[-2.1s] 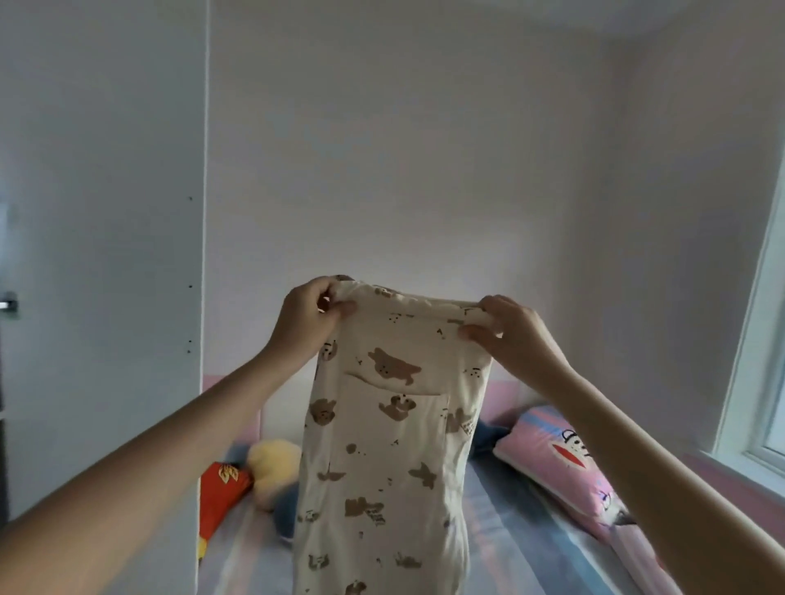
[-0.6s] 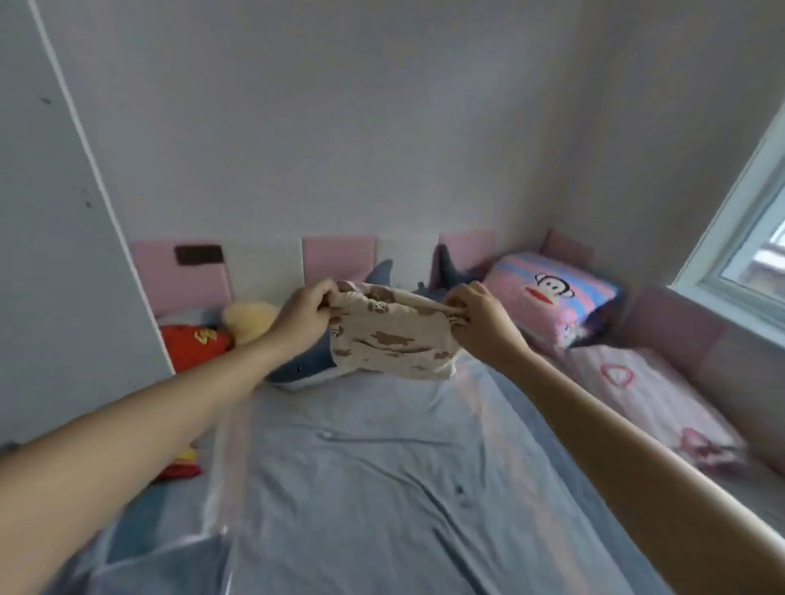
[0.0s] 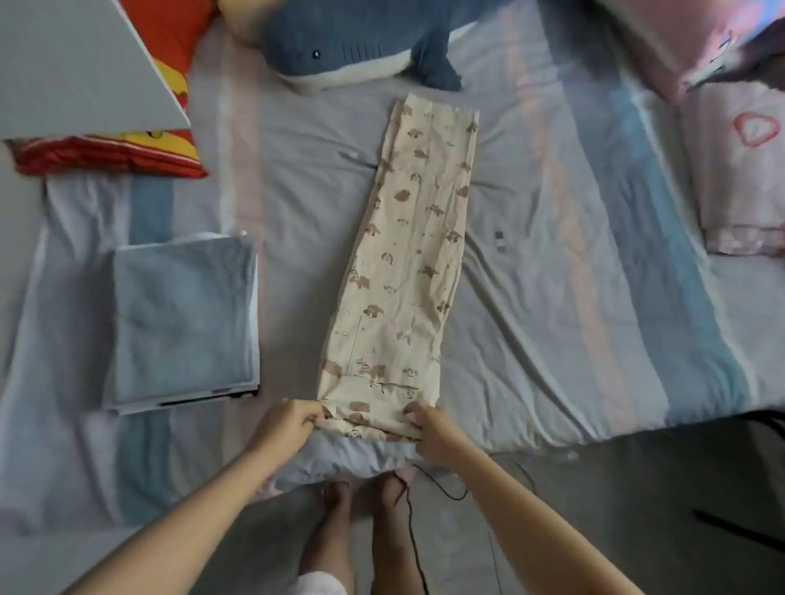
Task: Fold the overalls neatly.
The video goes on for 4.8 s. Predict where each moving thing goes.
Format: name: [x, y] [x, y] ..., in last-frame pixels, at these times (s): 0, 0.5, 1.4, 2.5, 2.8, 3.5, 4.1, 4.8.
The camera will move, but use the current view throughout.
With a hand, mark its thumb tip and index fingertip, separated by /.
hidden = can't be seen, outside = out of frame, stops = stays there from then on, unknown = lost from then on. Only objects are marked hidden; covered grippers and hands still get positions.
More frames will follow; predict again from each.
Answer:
cream dog-print overalls: [402, 270] [403, 304] [406, 287] [385, 282] [383, 282] [383, 277] [390, 288] [390, 288]
left hand: [302, 426]/[317, 435] [327, 381]/[329, 375] [359, 272]/[356, 277] [400, 137]/[395, 141] [400, 126]/[398, 123] [467, 136]/[460, 139] [436, 142]/[430, 118] [408, 277]/[402, 252]
right hand: [427, 437]/[407, 414] [408, 391]/[411, 402] [463, 284]/[467, 270] [475, 215]/[487, 202] [474, 214]/[487, 201] [475, 214]/[487, 202] [475, 213]/[487, 201] [470, 208]/[478, 202]

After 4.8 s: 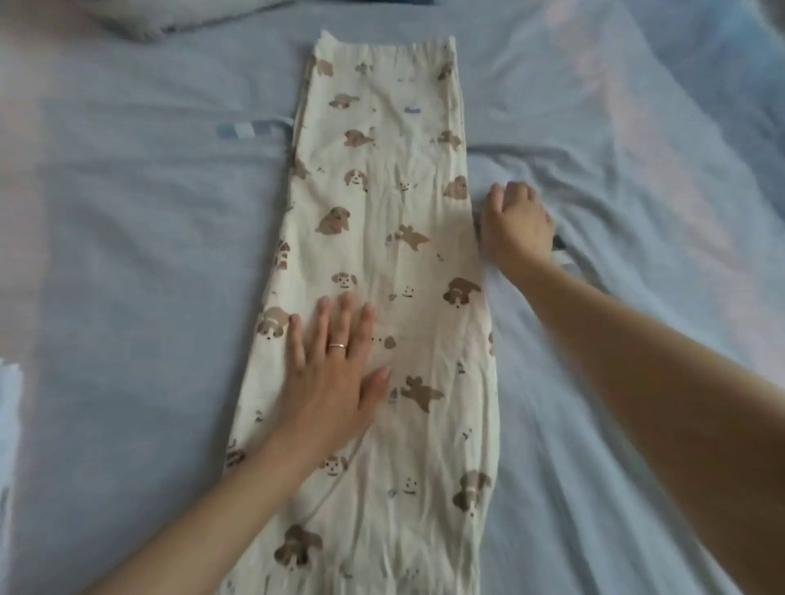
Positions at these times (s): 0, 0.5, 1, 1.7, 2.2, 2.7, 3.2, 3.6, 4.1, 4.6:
cream dog-print overalls: [380, 343] [380, 343] [397, 392] [392, 281] [391, 288] [389, 311] [383, 489] [384, 502] [374, 511] [378, 518]
left hand: [381, 369]/[361, 311] [255, 574]/[239, 499] outside [225, 446]/[215, 444] [263, 512]/[215, 542] [214, 493]/[196, 503] outside outside outside outside
right hand: [495, 195]/[506, 182] [367, 510]/[366, 439] outside/[447, 574] [507, 490]/[485, 522] [456, 493]/[469, 467] [445, 514]/[472, 473] outside outside outside outside

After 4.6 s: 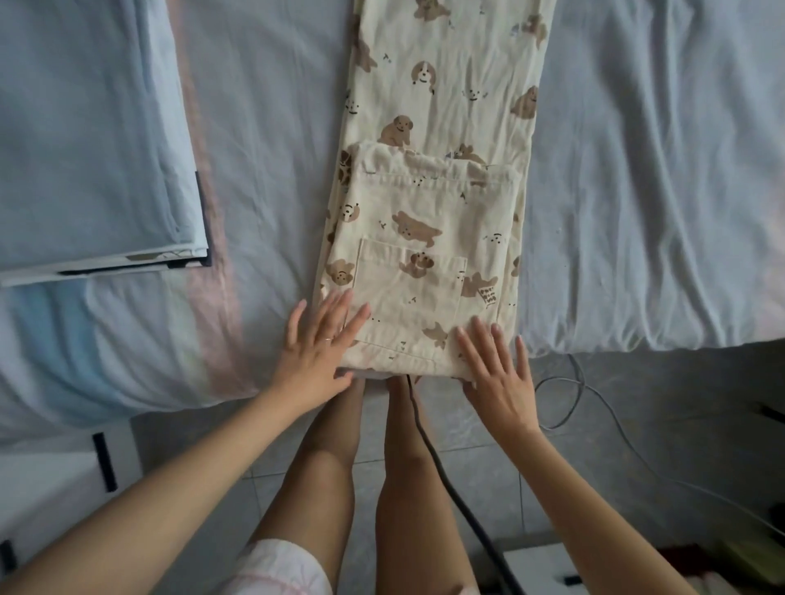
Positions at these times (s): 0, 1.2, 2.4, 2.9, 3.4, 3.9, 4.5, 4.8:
cream dog-print overalls: [429, 196] [469, 148] [448, 147] [448, 148] [448, 148] [448, 148] [407, 166] outside
left hand: [347, 377]/[361, 303] outside/[391, 31] [366, 174]/[347, 180] [398, 221]/[396, 165] [429, 50]/outside [393, 220]/[373, 175] [296, 133]/[287, 127] unknown
right hand: [466, 388]/[463, 322] [656, 22]/[574, 58] [522, 82]/[527, 117] [438, 221]/[435, 170] [456, 70]/[465, 8] [464, 227]/[507, 178] [475, 140]/[469, 124] outside

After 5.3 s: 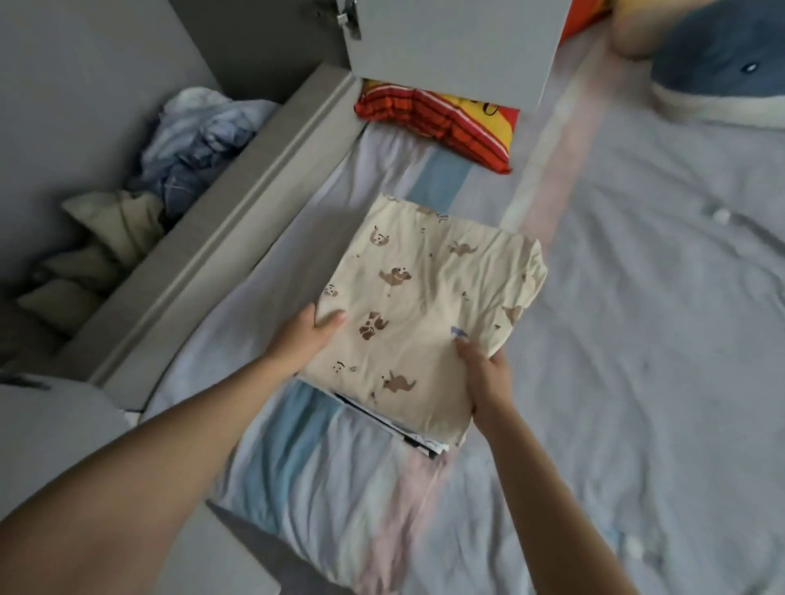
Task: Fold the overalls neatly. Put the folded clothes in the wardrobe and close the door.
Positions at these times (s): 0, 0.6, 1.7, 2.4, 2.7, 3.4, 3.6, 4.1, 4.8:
cream dog-print overalls: [420, 317] [410, 298] [407, 297] [485, 207] outside hidden hidden hidden hidden
stack of folded clothes: [386, 424] [386, 424] [396, 423] [525, 336] outside hidden hidden hidden hidden
left hand: [346, 309]/[327, 322] [388, 327]/[383, 284] [366, 320]/[343, 326] [433, 192]/[408, 256] unknown
right hand: [453, 335]/[457, 325] [397, 346]/[421, 297] [435, 341]/[457, 353] [580, 181]/[556, 230] unknown

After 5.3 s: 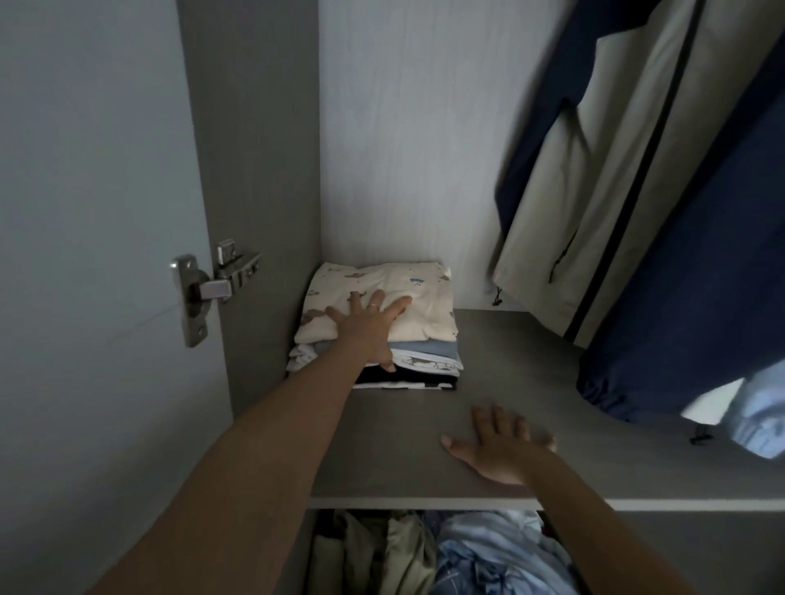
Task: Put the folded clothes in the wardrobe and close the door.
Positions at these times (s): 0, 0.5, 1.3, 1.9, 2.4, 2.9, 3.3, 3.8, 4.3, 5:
stack of folded clothes: [405, 364] [381, 372] [381, 372] [381, 372] [381, 372] [381, 372] [381, 372] [381, 372] [381, 372] hidden
white wardrobe door with black handle: [92, 282] [92, 282] [92, 282] [92, 282] [92, 282] [92, 282] [92, 282] [92, 282] [274, 375] [401, 352]
left hand: [392, 374]/[406, 297] [605, 455]/[619, 448] unknown
right hand: [444, 438]/[475, 405] [691, 586]/[651, 543] unknown

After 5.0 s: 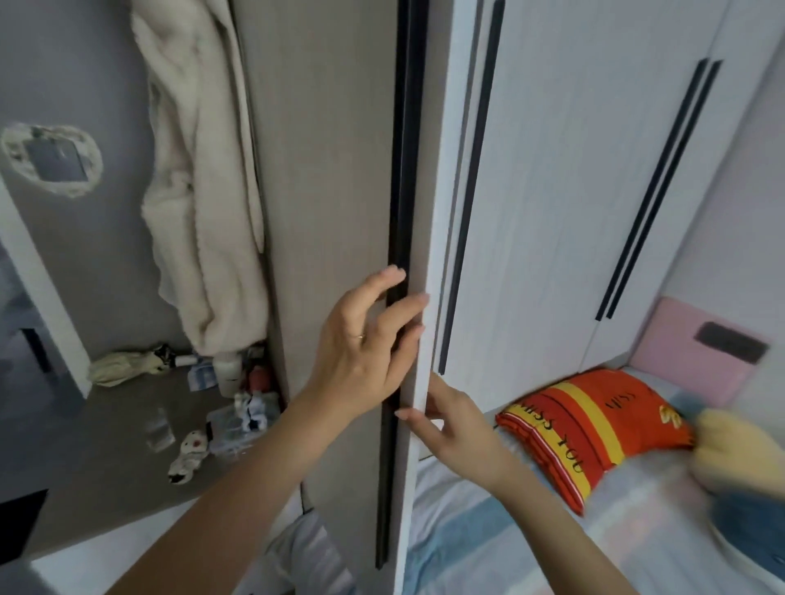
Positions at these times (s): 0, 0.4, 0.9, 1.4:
white wardrobe door with black handle: [350, 233] [378, 200] [355, 190] [338, 192]
left hand: [415, 315]/[417, 286] [479, 270]/[459, 290] [468, 222]/[455, 238] [449, 212]/[436, 226]
right hand: [393, 404]/[390, 376] [480, 336]/[500, 318] [470, 255]/[465, 248] [454, 247]/[449, 248]

